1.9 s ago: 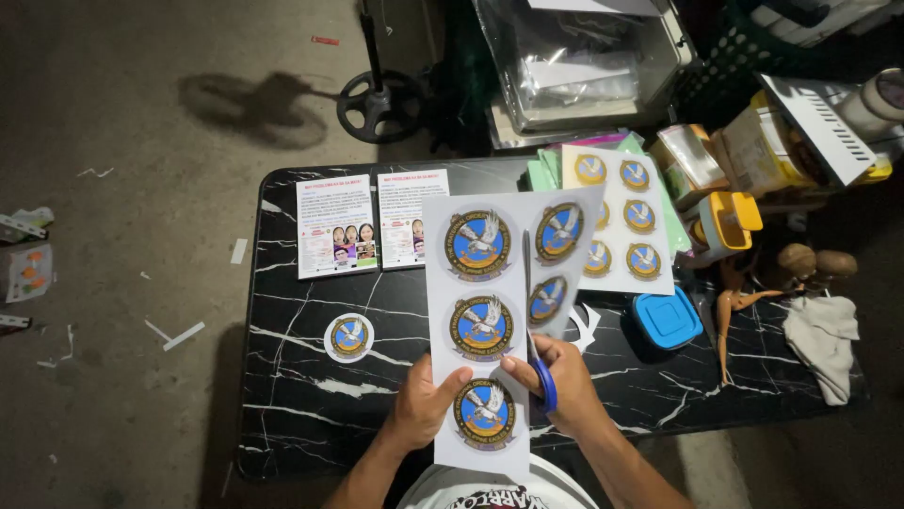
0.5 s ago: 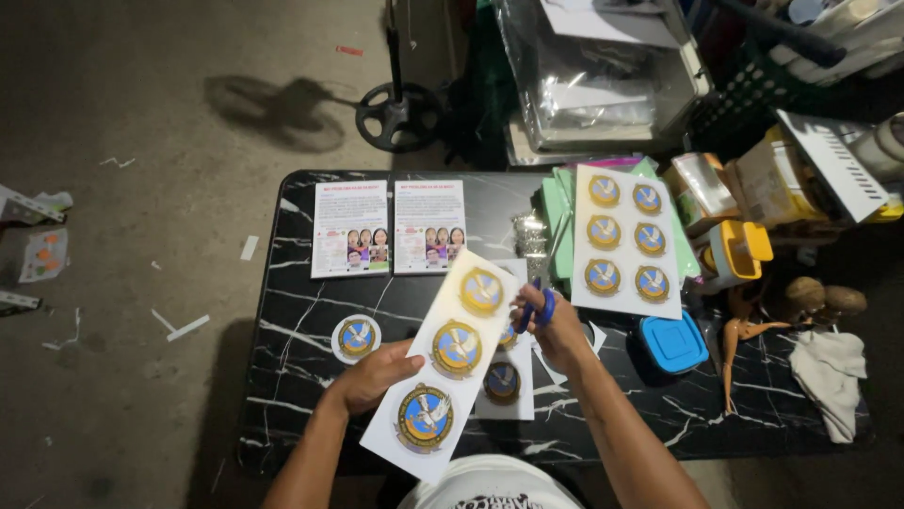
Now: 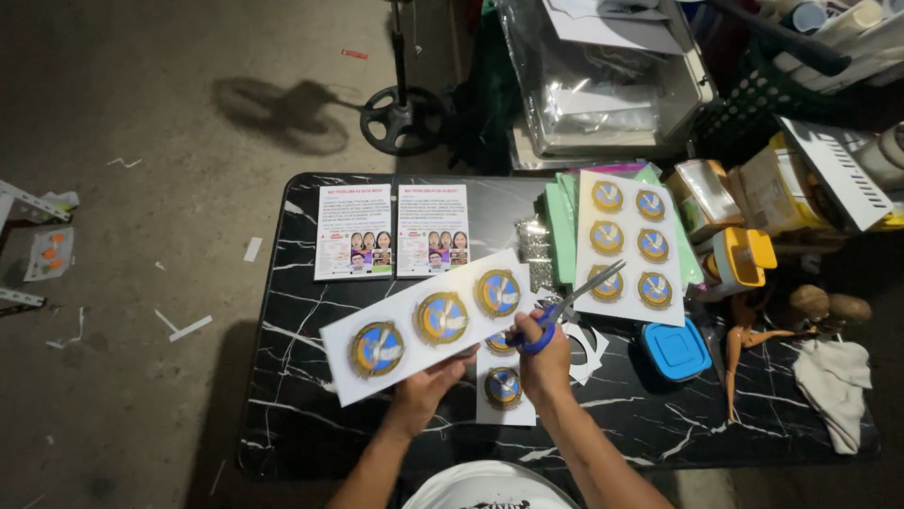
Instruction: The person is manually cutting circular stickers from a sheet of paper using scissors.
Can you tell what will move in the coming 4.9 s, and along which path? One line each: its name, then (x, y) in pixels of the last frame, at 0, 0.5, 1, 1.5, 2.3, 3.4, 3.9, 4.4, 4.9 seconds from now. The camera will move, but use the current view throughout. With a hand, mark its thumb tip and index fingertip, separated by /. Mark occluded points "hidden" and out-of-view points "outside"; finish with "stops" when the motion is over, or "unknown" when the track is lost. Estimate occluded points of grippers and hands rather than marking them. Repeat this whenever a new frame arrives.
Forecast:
blue-handled scissors: (559, 308) (502, 390) (488, 378) (489, 377) (470, 363) (490, 325) (460, 392) (465, 371) (467, 369)
eagle sticker paper strip: (432, 324) (384, 294) (406, 309) (406, 313) (408, 329) (405, 341) (408, 286) (424, 294) (431, 306)
square eagle sticker piece: hidden hidden hidden hidden (488, 304) hidden (439, 352) stops
left hand: (458, 365)/(464, 341) (405, 309)/(418, 289) (430, 319)/(446, 305) (434, 320)/(449, 306) (426, 342)/(429, 331) (394, 359)/(394, 344) (401, 311)/(402, 297) (417, 315)/(418, 299) (426, 326)/(424, 312)
right hand: (521, 316)/(529, 312) (480, 426)/(487, 406) (469, 417)/(476, 405) (472, 410)/(480, 411) (452, 383)/(463, 393) (470, 343)/(478, 340) (446, 432)/(455, 418) (451, 408)/(461, 405) (451, 403)/(459, 401)

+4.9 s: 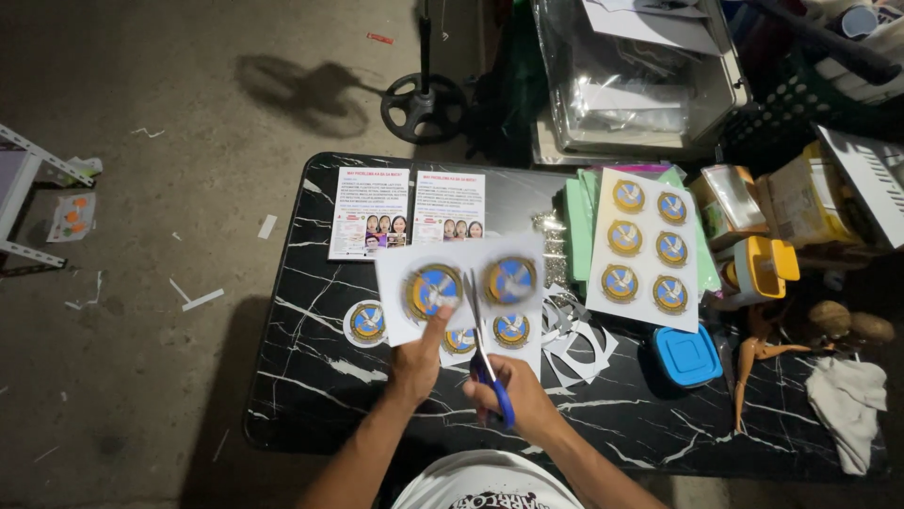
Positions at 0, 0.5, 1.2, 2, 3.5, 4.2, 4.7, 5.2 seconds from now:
blue-handled scissors: (483, 356) (470, 355) (465, 340) (545, 289) (496, 370) (499, 365) (502, 353) (475, 357)
eagle sticker paper strip: (459, 288) (420, 314) (414, 334) (458, 334) (458, 334) (458, 334) hidden hidden
eagle sticker paper strip: (511, 331) (511, 331) (511, 331) (511, 331) (426, 286) (425, 290) (435, 311) (402, 321)
square eagle sticker piece: hidden (490, 303) (458, 326) hidden hidden hidden hidden hidden
left hand: (446, 311)/(443, 297) (437, 334)/(428, 315) (425, 353)/(427, 350) (459, 387)/(455, 360) (432, 312)/(439, 282) (435, 312)/(448, 288) (442, 334)/(454, 315) (428, 333)/(433, 313)
right hand: (465, 389)/(473, 387) (452, 382)/(467, 392) (445, 352)/(450, 354) (548, 313)/(556, 303) (479, 415)/(484, 397) (483, 399)/(492, 402) (476, 385)/(483, 377) (457, 368)/(468, 382)

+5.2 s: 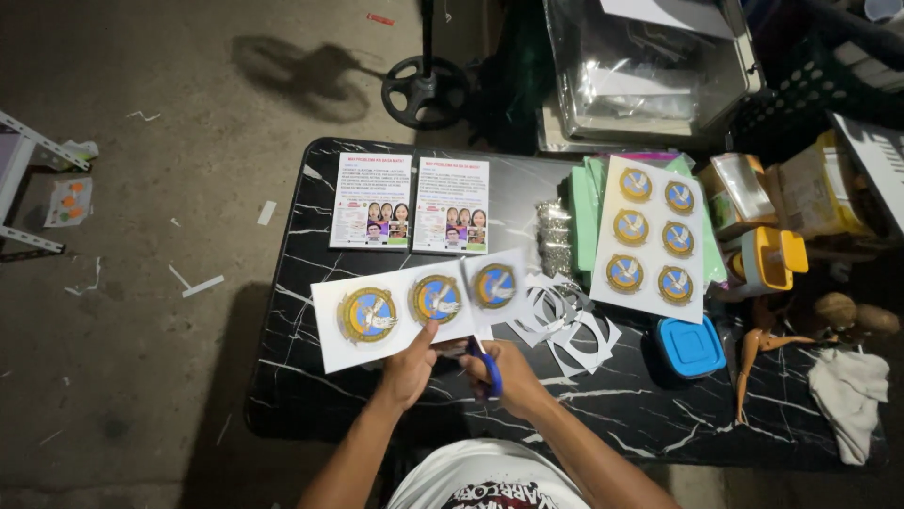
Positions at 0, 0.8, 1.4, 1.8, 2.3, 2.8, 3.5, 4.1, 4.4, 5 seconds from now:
blue-handled scissors: (479, 348) (507, 310) (476, 365) (480, 356) (493, 353) (476, 350) (478, 360) (506, 380) (511, 385) (519, 389)
eagle sticker paper strip: (405, 311) (428, 314) (449, 269) (455, 269) (464, 293) (430, 309) (403, 317) (450, 316) (461, 327) (467, 338)
square eagle sticker piece: (494, 286) (480, 305) (466, 324) (466, 324) hidden hidden hidden hidden hidden hidden
square eagle sticker piece: hidden hidden hidden hidden hidden (499, 295) (465, 321) hidden hidden hidden
left hand: (432, 324)/(437, 303) (415, 334)/(417, 319) (425, 300)/(431, 285) (436, 300)/(442, 299) (450, 320)/(458, 309) (440, 327)/(438, 304) (411, 330)/(424, 316) (459, 343)/(467, 342) (472, 358)/(478, 341) (478, 364)/(482, 348)
right hand: (461, 359)/(471, 373) (482, 328)/(487, 327) (458, 405)/(469, 395) (464, 390)/(473, 392) (469, 384)/(477, 380) (462, 375)/(473, 383) (461, 386)/(472, 380) (482, 431)/(481, 394) (489, 437)/(493, 410) (494, 432)/(493, 413)

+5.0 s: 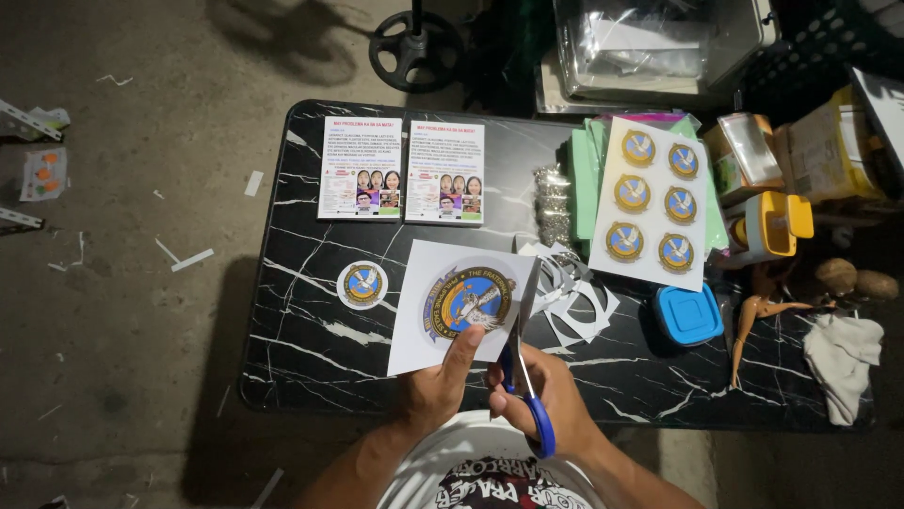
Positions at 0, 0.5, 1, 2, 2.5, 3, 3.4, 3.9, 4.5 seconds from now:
blue-handled scissors: (517, 356) (521, 357) (525, 361) (540, 367) (547, 356) (552, 354) (563, 357) (575, 361) (510, 377)
eagle sticker paper strip: (463, 305) (462, 306) (459, 306) (458, 305) (473, 311) (472, 312) (473, 314) (471, 317) (438, 311)
left hand: (475, 332)/(479, 316) (474, 335)/(482, 319) (471, 336)/(479, 320) (469, 342)/(477, 325) (477, 349)/(491, 337) (476, 346)/(487, 331) (471, 349)/(487, 339) (468, 351)/(483, 353) (489, 388)/(488, 357)
right hand: (491, 400)/(491, 380) (494, 399)/(500, 392) (503, 396)/(510, 394) (525, 406)/(536, 403) (526, 409)/(527, 387) (539, 408)/(544, 395) (562, 412)/(568, 398) (581, 418)/(595, 401) (486, 412)/(486, 402)

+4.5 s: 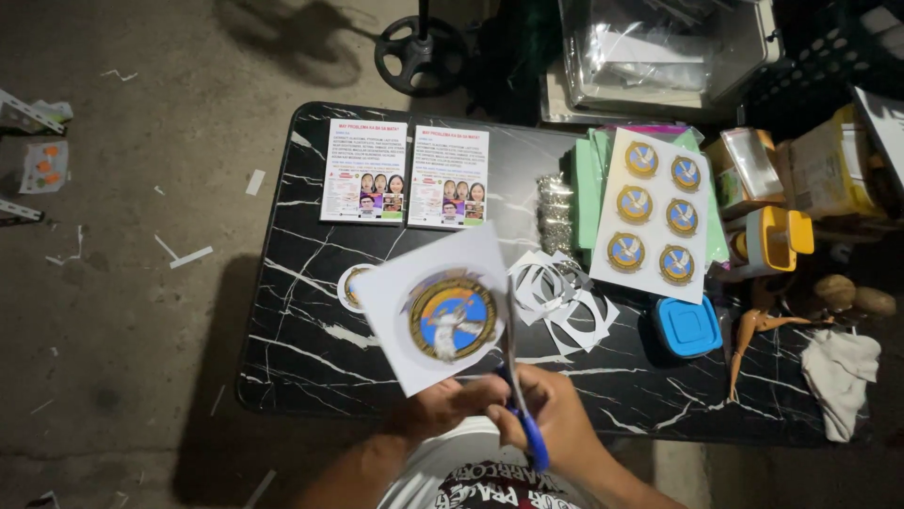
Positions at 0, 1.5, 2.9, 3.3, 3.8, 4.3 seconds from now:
blue-handled scissors: (514, 379) (531, 369) (554, 361) (562, 363) (571, 363) (580, 363)
eagle sticker paper strip: (444, 311) (470, 312) (486, 317) stops
left hand: (493, 389)/(492, 358) (482, 334)/(488, 315) (496, 349)/(498, 325) (491, 349)/(496, 328) (485, 360)/(494, 331) (487, 349)/(492, 328)
right hand: (489, 413)/(489, 403) (510, 411)/(519, 405) (538, 411)/(540, 392) (555, 416)/(558, 402) (572, 420)/(579, 404) (582, 430)/(596, 402)

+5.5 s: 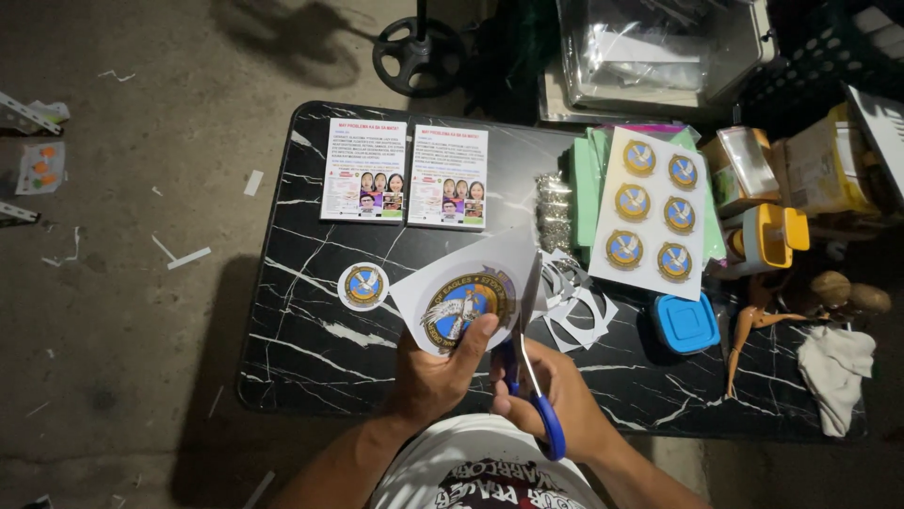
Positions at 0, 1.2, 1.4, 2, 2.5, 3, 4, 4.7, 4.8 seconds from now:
blue-handled scissors: (521, 356) (545, 359) (548, 359) (551, 353) (562, 352) (572, 354) (515, 368) (528, 356) (530, 356)
eagle sticker paper strip: (465, 304) (468, 305) (470, 306) (480, 313) (481, 313) (479, 316) (454, 294) (466, 299) (466, 299)
left hand: (489, 322)/(487, 306) (488, 330)/(485, 301) (489, 331)/(490, 307) (502, 339)/(503, 316) (497, 341)/(502, 323) (494, 348)/(499, 329) (476, 315)/(477, 300) (490, 324)/(491, 304) (490, 325)/(490, 304)
right hand: (494, 405)/(496, 379) (540, 410)/(545, 397) (540, 414)/(546, 402) (540, 404)/(545, 387) (559, 403)/(564, 390) (585, 423)/(584, 390) (490, 413)/(498, 404) (507, 399)/(512, 388) (507, 398)/(514, 391)

